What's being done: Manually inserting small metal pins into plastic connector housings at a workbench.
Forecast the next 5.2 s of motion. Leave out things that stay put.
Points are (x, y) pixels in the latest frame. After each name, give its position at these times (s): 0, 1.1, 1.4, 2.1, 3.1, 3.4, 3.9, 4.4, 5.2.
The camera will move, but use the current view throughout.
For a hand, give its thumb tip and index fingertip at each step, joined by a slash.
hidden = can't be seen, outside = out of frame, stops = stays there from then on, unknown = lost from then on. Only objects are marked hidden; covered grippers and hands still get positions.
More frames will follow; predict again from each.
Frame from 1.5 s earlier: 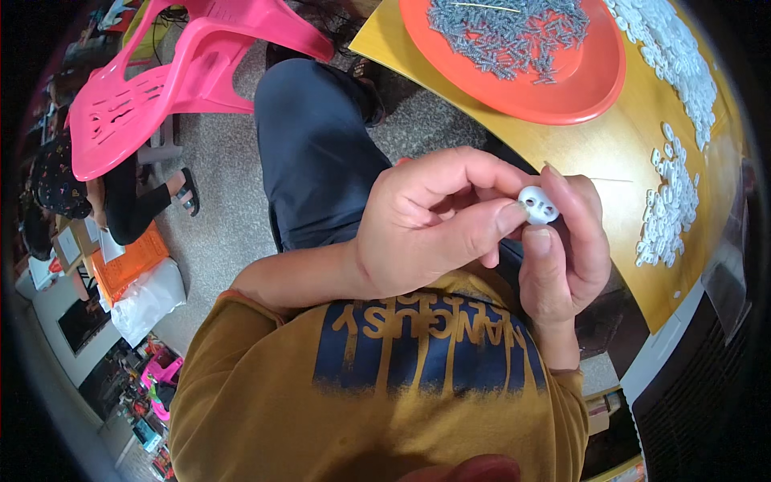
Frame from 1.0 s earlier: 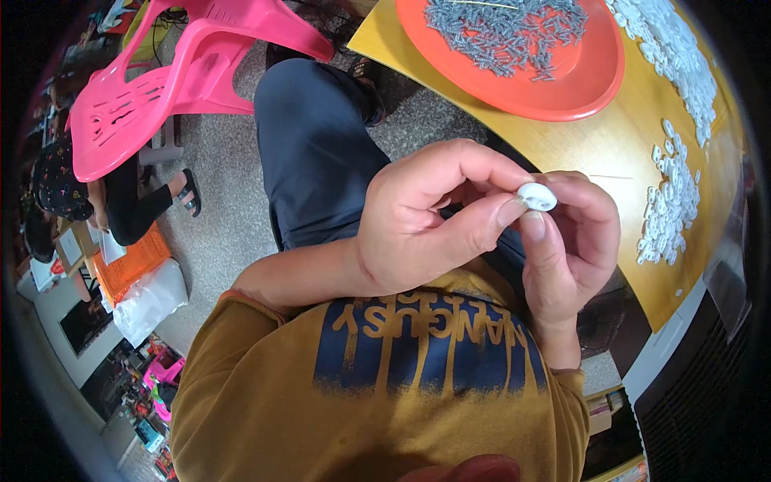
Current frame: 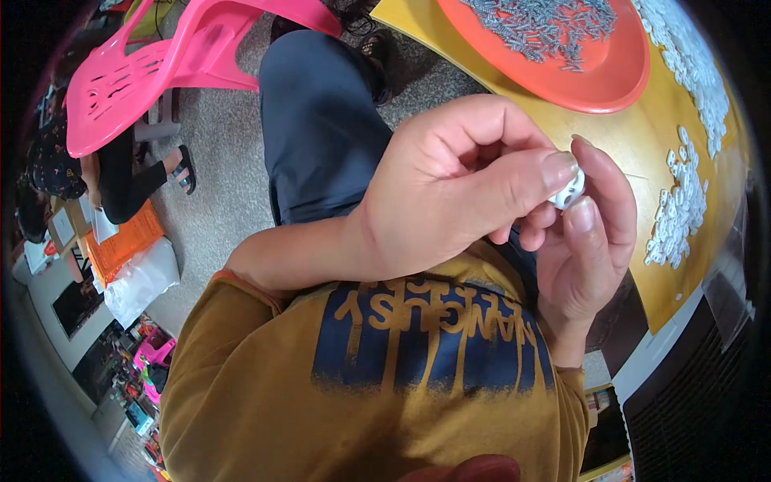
left hand: (558, 160)/(553, 168) (551, 180)/(558, 179) (545, 175)/(552, 175) (550, 176)/(558, 178) (548, 180)/(568, 156) (547, 196)/(561, 170) (542, 218)/(568, 171) (550, 213)/(558, 183) (545, 202)/(569, 160)
right hand: (585, 204)/(568, 132) (583, 217)/(572, 157) (582, 217)/(566, 155) (588, 219)/(572, 151) (551, 211)/(584, 158) (565, 217)/(579, 167) (575, 226)/(580, 168) (581, 233)/(575, 163) (589, 227)/(581, 155)

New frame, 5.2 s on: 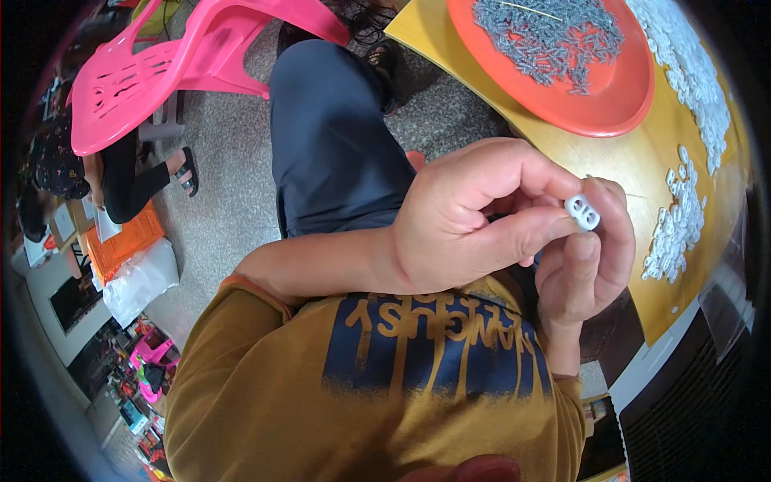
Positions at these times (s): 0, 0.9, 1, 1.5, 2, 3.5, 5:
white two-hole plastic connector: (582, 213) (604, 52) outside hidden hidden hidden hidden
small white plastic insert: hidden hidden hidden (679, 176) (672, 180) (502, 230) (558, 37)
left hand: (550, 225)/(574, 186) (586, 40)/(591, 21) unknown
right hand: (590, 248)/(586, 179) (619, 222)/(641, 190) (631, 232)/(652, 210) (629, 265)/(660, 263) (625, 265)/(658, 257) (621, 65)/(627, 62) (634, 62)/(623, 59)

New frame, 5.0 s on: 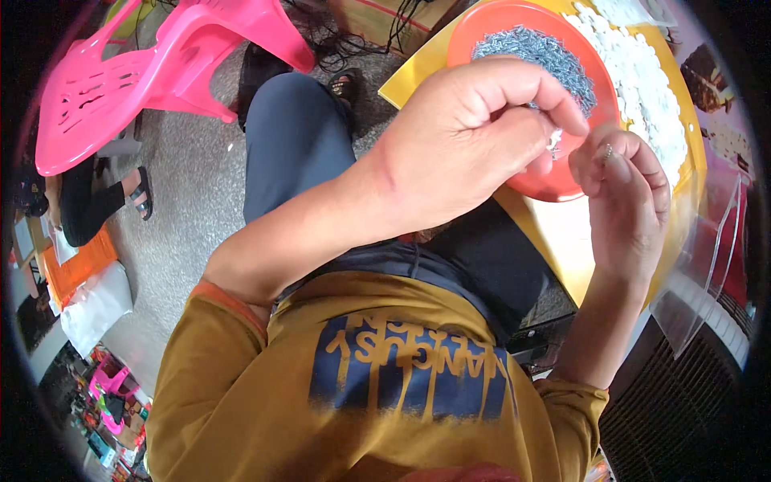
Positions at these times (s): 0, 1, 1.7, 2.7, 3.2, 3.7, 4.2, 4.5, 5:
left hand: (547, 129)/(566, 135) (558, 132)/(557, 120) (554, 118)/(545, 109) (566, 95)/(583, 72) (427, 8)/outside (399, 13)/outside (378, 4)/(369, 8) outside unknown
right hand: (609, 157)/(599, 153) (580, 139)/(573, 139) (582, 127)/(578, 137) (635, 119)/(624, 111) (700, 157)/(693, 166) (694, 112)/(685, 121) (695, 135)/(689, 147) (705, 123)/(694, 131) (697, 137)/(690, 142)

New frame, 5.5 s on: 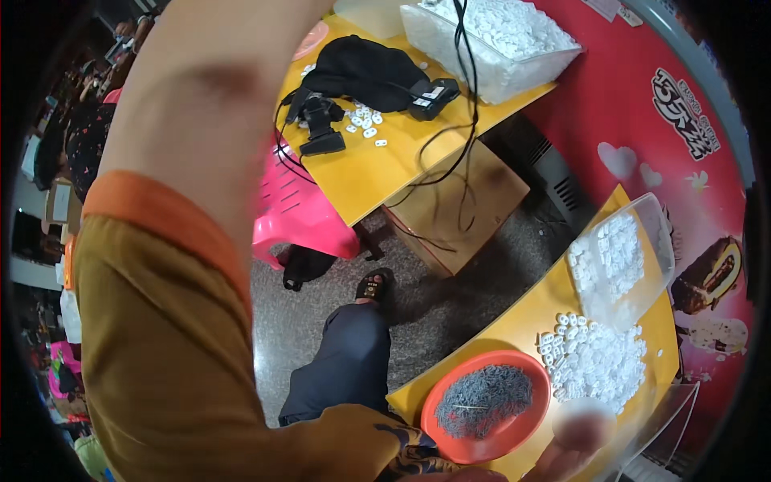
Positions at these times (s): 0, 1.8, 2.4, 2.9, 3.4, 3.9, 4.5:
left hand: outside (505, 190)/(502, 182) (498, 180)/(490, 188) (414, 47)/(398, 53) unknown
right hand: (602, 423)/(593, 426) (601, 423)/(586, 436) (599, 412)/(585, 429) (600, 407)/(590, 418) (604, 411)/(597, 417) (607, 406)/(597, 416) (588, 447)/(577, 454)

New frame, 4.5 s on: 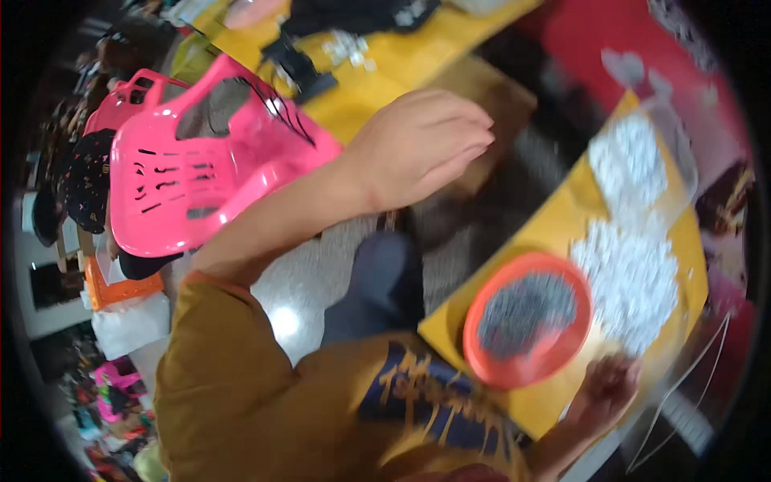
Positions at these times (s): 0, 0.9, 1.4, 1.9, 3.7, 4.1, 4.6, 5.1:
small white plastic insert: hidden hidden hidden hidden (533, 426) (535, 428) (526, 442) (522, 443)
small metal spring pin: hidden (560, 435) (559, 440) (539, 439) (556, 417) (549, 427) (536, 439) (525, 440)
left hand: (471, 152)/(482, 139) (512, 376)/(520, 369) (536, 438)/(557, 432) (526, 432)/(542, 437) (512, 425)/(522, 425) (516, 426)/(529, 426) (521, 440)/(527, 434) (518, 442)/(517, 437)
right hand: (632, 368)/(621, 376) (564, 439)/(561, 432) (561, 442)/(559, 434) (546, 433)/(541, 427) (559, 417)/(548, 423) (557, 428)/(546, 434) (537, 446)/(540, 436) (522, 445)/(530, 439)

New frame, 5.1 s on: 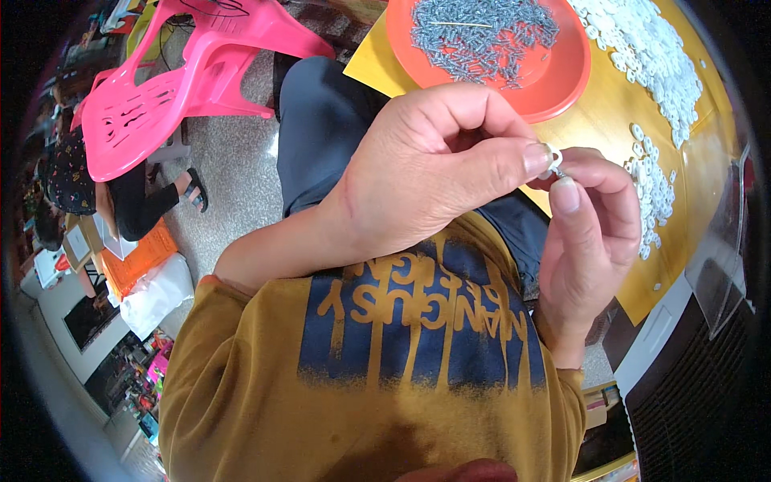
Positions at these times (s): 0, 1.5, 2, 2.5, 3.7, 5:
small white plastic insert: (551, 163) (550, 168) (541, 165) (513, 163) (528, 129) (533, 160)
small metal spring pin: (560, 175) (555, 179) (547, 177) (518, 173) (543, 138) (547, 169)
left hand: (539, 154)/(536, 155) (533, 174)/(524, 172) (523, 166)/(517, 168) (503, 160)/(501, 164) (518, 114)/(523, 125) (513, 141)/(526, 144)
right hand: (559, 188)/(569, 170) (554, 188)/(562, 179) (543, 183)/(557, 174) (528, 184)/(530, 175) (645, 134)/(649, 130) (547, 196)/(565, 163)

